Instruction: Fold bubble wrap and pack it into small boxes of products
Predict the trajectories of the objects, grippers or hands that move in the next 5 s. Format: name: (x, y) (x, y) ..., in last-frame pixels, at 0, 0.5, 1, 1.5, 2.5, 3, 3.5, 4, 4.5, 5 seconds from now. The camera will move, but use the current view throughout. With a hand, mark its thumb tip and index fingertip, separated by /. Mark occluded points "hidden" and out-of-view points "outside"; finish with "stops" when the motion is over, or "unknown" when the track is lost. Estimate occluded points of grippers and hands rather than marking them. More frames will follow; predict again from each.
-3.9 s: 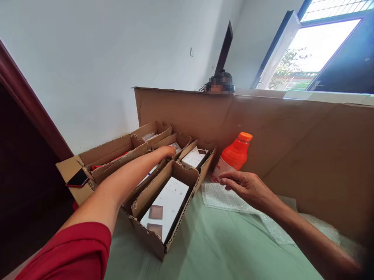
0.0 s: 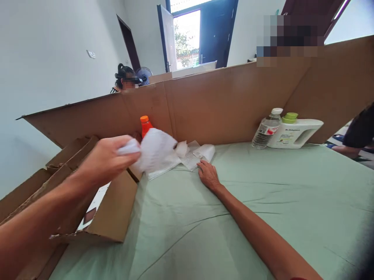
open cardboard box with white product: (105, 208) (105, 208) (105, 208) (105, 208) (156, 239) (183, 190) (177, 181) (173, 183) (176, 179) (183, 178)
bubble wrap strip: (205, 152) (205, 152) (205, 152) (205, 152) (205, 152) (205, 152) (205, 152) (205, 152) (223, 157) (246, 180)
bubble wrap strip: (153, 150) (173, 145) (177, 149) (173, 148) stops
left hand: (130, 154)/(129, 154) (173, 134)/(170, 133) (194, 161)/(192, 147) (138, 217)/(132, 199) outside/(98, 259) (169, 217)/(156, 197) (172, 203)/(161, 192) (170, 203)/(159, 193) (172, 203)/(161, 193) (172, 202)/(164, 194)
right hand: (201, 170)/(197, 165) (202, 170)/(197, 168) (203, 169)/(198, 168) (199, 169)/(195, 163) (221, 252)/(210, 235) (215, 222)/(209, 199) (254, 207)/(244, 186) (236, 151)/(230, 149) (228, 152)/(227, 149) (266, 188)/(266, 187)

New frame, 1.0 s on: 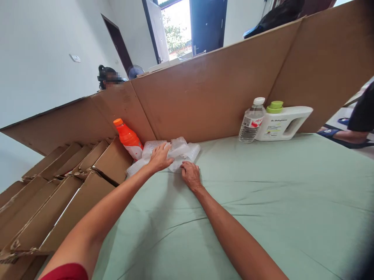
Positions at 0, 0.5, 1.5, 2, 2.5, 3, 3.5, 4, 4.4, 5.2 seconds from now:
open cardboard box with white product: (79, 210) (79, 210) (121, 247) (152, 194) (154, 183) (150, 185) (150, 181) (153, 181) (149, 186) (149, 186)
bubble wrap strip: (192, 152) (192, 152) (192, 152) (192, 152) (192, 152) (192, 152) (204, 155) (219, 179) (224, 208) outside
left hand: (172, 161)/(171, 146) (96, 227)/(88, 208) outside/(55, 272) (134, 223)/(128, 202) (146, 206)/(137, 195) (145, 207)/(136, 197) (147, 206)/(138, 197) (146, 206)/(140, 198) (142, 211)/(129, 194) outside
right hand: (184, 169)/(180, 168) (180, 169)/(177, 163) (183, 259)/(176, 240) (182, 227)/(180, 202) (192, 216)/(179, 194) (210, 148)/(205, 147) (207, 150)/(208, 146) (237, 187)/(239, 186) (240, 212)/(244, 218) outside/(200, 266)

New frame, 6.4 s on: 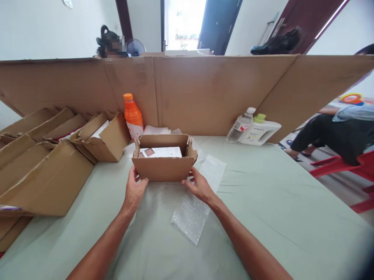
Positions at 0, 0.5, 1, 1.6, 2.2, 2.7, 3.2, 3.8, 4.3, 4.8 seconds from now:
open cardboard box with white product: (164, 159) (138, 167) stops
bubble wrap strip: (199, 200) (199, 200) (200, 199) (199, 215) (192, 215) (186, 223) (186, 228) (177, 240) (184, 173) (164, 154)
left hand: (145, 178)/(137, 164) (124, 198)/(109, 182) (153, 245)/(164, 219) (180, 236)/(182, 211) (179, 238)/(183, 218) (173, 238)/(179, 222) (170, 237)/(177, 220) (172, 239)/(162, 209) (128, 205)/(121, 191) (127, 199)/(118, 187)
right hand: (184, 182)/(183, 168) (177, 193)/(173, 179) (194, 238)/(184, 233) (202, 264)/(195, 249) (204, 257)/(196, 244) (200, 254)/(194, 239) (196, 255)/(193, 236) (190, 250)/(189, 224) (189, 178)/(190, 167) (165, 154)/(166, 155)

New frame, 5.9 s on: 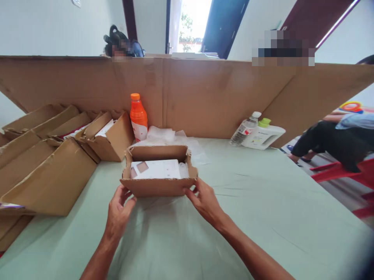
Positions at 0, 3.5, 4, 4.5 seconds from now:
open cardboard box with white product: (159, 173) (293, 155) stops
open cardboard box with white product: (109, 137) (109, 137) (139, 186) (148, 198)
left hand: (138, 195)/(134, 183) (82, 154)/(47, 126) (89, 185)/(104, 170) (130, 213)/(122, 196)
right hand: (187, 187)/(188, 187) (188, 234)/(183, 217) (173, 217)/(167, 197) (191, 192)/(179, 184)

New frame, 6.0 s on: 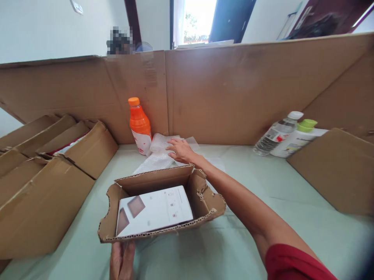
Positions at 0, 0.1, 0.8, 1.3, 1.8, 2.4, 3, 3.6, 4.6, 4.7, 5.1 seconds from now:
open cardboard box with white product: (161, 206) (162, 206) (154, 224) stops
bubble wrap strip: (164, 144) (161, 144) (228, 259) outside outside outside outside outside outside outside outside
thin clear bubble wrap sheet: (222, 195) (222, 195) (222, 195) (222, 195) (222, 195) (222, 195) (222, 195) (222, 195) (217, 184) (219, 182) (220, 224)
left hand: (129, 237)/(121, 217) (128, 238)/(121, 219) (129, 264)/(100, 241) outside outside outside outside outside outside outside outside
right hand: (170, 154)/(166, 151) (166, 149)/(160, 145) (245, 277)/(235, 252) outside outside/(213, 265) (264, 246)/(252, 230) outside (230, 206)/(222, 199) (228, 196)/(223, 197) (231, 196)/(225, 194) (230, 259)/(223, 252)

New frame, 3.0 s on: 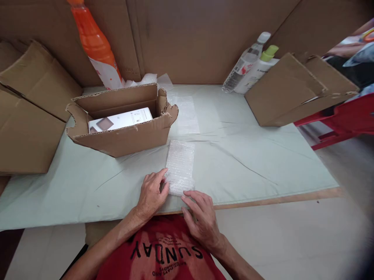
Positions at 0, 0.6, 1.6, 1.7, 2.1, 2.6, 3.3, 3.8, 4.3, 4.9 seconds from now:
bubble wrap strip: (180, 168) (180, 182) (181, 172) (182, 172) (182, 180) (180, 168) (181, 162) (182, 159) (186, 154) (181, 146)
thin clear bubble wrap sheet: (186, 115) (186, 115) (186, 111) (186, 107) (184, 135) (182, 135) (184, 135) (184, 133) (184, 130) (181, 126)
left hand: (164, 183)/(168, 172) (163, 209)/(177, 204) (164, 197)/(176, 192) (164, 196)/(176, 192) (164, 196)/(176, 192) (168, 182)/(173, 182) (172, 177)/(180, 166) (173, 161)/(178, 150) (175, 156)/(183, 152) (174, 157)/(181, 147)
right hand: (188, 208)/(179, 201) (193, 126)/(189, 124) (194, 121)/(191, 123) (195, 119)/(192, 119) (188, 155)/(184, 153) (197, 158)/(191, 153) (187, 173)/(181, 171) (189, 170)/(184, 165) (195, 155)/(192, 150) (189, 149)/(182, 147)

